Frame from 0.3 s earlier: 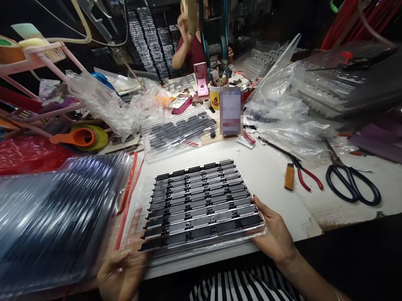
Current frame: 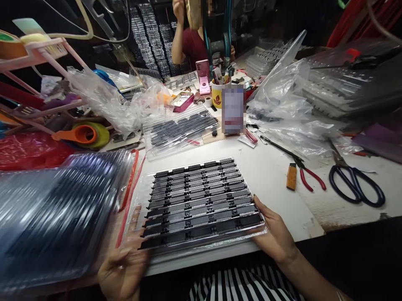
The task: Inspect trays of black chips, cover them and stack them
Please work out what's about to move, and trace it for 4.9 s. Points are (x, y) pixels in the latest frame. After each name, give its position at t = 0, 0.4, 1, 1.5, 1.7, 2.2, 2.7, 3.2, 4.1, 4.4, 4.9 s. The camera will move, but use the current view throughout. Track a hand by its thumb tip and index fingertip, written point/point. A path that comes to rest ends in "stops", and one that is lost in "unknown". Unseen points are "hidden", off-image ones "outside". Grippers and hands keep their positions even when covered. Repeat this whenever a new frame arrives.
clear tray of black chips: (196, 205) (195, 204) (195, 203) (198, 206) (196, 202) (196, 197) (196, 196) (196, 196) (196, 194) stops
left hand: (122, 252)/(125, 219) (119, 248)/(128, 211) (123, 249)/(135, 208) (128, 245)/(139, 209) (118, 233)/(141, 208) (137, 234)/(140, 207) (136, 230)/(139, 207) (138, 228)/(141, 205) (140, 228)/(140, 204) (139, 226)/(137, 204) (138, 222)/(140, 202)
right hand: (250, 196)/(241, 191) (249, 196)/(237, 191) (249, 195)/(238, 189) (258, 203)/(246, 192) (254, 209)/(246, 191) (253, 205)/(244, 190) (256, 205)/(245, 190) (257, 208)/(244, 194) (258, 205)/(246, 196) (262, 201)/(250, 201) (262, 205)/(248, 207)

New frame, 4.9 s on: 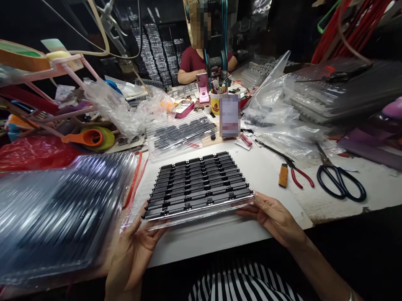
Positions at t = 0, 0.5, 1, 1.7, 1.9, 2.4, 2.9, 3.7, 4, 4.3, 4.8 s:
clear tray of black chips: (194, 186) (199, 187) (195, 183) (194, 182) (194, 182) (201, 183) (198, 190) (185, 206) (186, 206) (195, 229) (202, 206)
left hand: (142, 214)/(144, 196) (148, 220)/(150, 200) (139, 211)/(146, 195) (134, 209)/(141, 201) (135, 207)/(144, 194) (140, 209)/(143, 204) (137, 216)/(146, 203) (159, 248)/(145, 230) (169, 254)/(150, 234) (161, 237)/(150, 215) (187, 168)/(187, 160)
right hand: (254, 196)/(242, 198) (253, 199)/(243, 199) (255, 192)/(245, 196) (259, 185)/(248, 193) (260, 185)/(249, 194) (261, 190)/(249, 198) (257, 199)/(249, 206) (239, 209)/(235, 219) (227, 180)/(218, 174) (235, 234)/(222, 227) outside/(163, 288)

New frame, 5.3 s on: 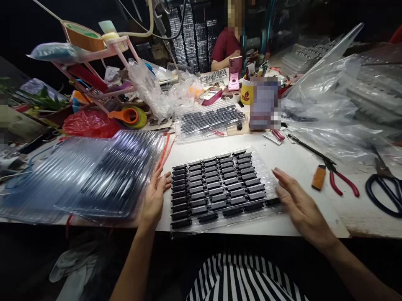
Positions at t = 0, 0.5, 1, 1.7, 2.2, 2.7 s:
clear tray of black chips: (219, 188) (220, 188) (218, 188) (218, 179) stops
left hand: (164, 175)/(162, 167) (174, 164)/(170, 157) (174, 166)/(171, 159) (163, 165)/(161, 154) stops
right hand: (275, 189)/(271, 171) (261, 163)/(258, 152) (266, 160)/(260, 150) (278, 155)/(274, 149) (279, 156)/(276, 149) (282, 155)/(278, 149)

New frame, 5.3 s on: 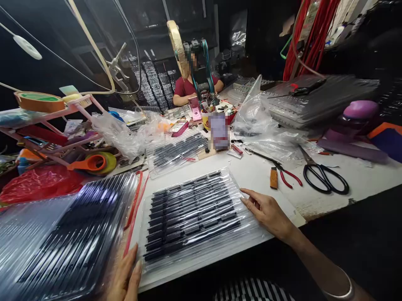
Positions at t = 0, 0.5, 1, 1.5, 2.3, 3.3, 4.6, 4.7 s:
clear tray of black chips: (195, 214) (197, 213) (196, 211) (199, 213) (193, 215) (195, 213) (200, 219) (202, 219)
clear ribbed plastic cover tray: (197, 212) (199, 210) (196, 209) (199, 210) (194, 212) (197, 212) (203, 216) (205, 216)
left hand: (142, 262)/(139, 245) (150, 228)/(148, 218) (147, 216)/(147, 205) (155, 216)/(155, 205) (190, 212)/(181, 194) (161, 229)/(159, 212) (154, 212)/(151, 216) (154, 222)/(147, 213)
right hand: (242, 198)/(239, 189) (241, 190)/(237, 179) (235, 184)/(231, 173) (235, 184)/(230, 174) (216, 232)/(204, 206) (229, 202)/(222, 188) (236, 186)/(241, 187) (241, 192)/(243, 186)

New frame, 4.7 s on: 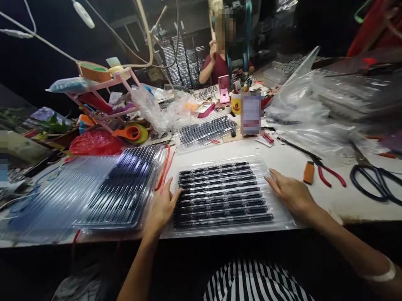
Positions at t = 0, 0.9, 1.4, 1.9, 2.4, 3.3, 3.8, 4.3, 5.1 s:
clear ribbed plastic cover tray: (226, 193) (222, 191) (222, 191) (223, 189) (233, 182) (314, 105) (299, 124) (312, 156) (222, 188)
left hand: (180, 188)/(173, 180) (188, 173)/(194, 175) (195, 176)/(194, 173) (174, 202)/(174, 190) (177, 203)/(177, 190) (177, 197)/(180, 197) (291, 202)/(286, 186) (302, 212)/(293, 201) (175, 203)/(173, 196)
right hand: (267, 178)/(268, 174) (221, 167)/(220, 168) (226, 169)/(221, 169) (265, 179)/(263, 167) (270, 173)/(270, 156) (351, 171)/(338, 160) (330, 199)/(304, 178) unknown

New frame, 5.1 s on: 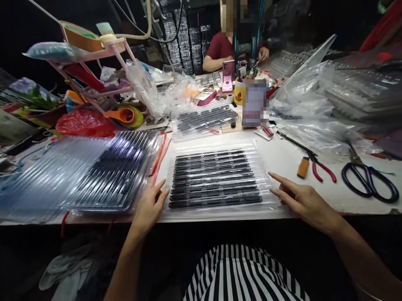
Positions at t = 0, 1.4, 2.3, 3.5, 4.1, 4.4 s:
clear tray of black chips: (215, 178) (218, 189) (215, 169) (214, 181) (214, 181) (218, 190)
clear ribbed plastic cover tray: (217, 176) (220, 187) (217, 167) (215, 180) (215, 180) (220, 189)
left hand: (169, 188)/(167, 182) (164, 209)/(174, 191) unknown
right hand: (272, 189)/(266, 172) (281, 193)/(265, 178) (262, 143)/(263, 152) (228, 178)/(224, 164) (229, 182)/(226, 166) (260, 199)/(253, 182)

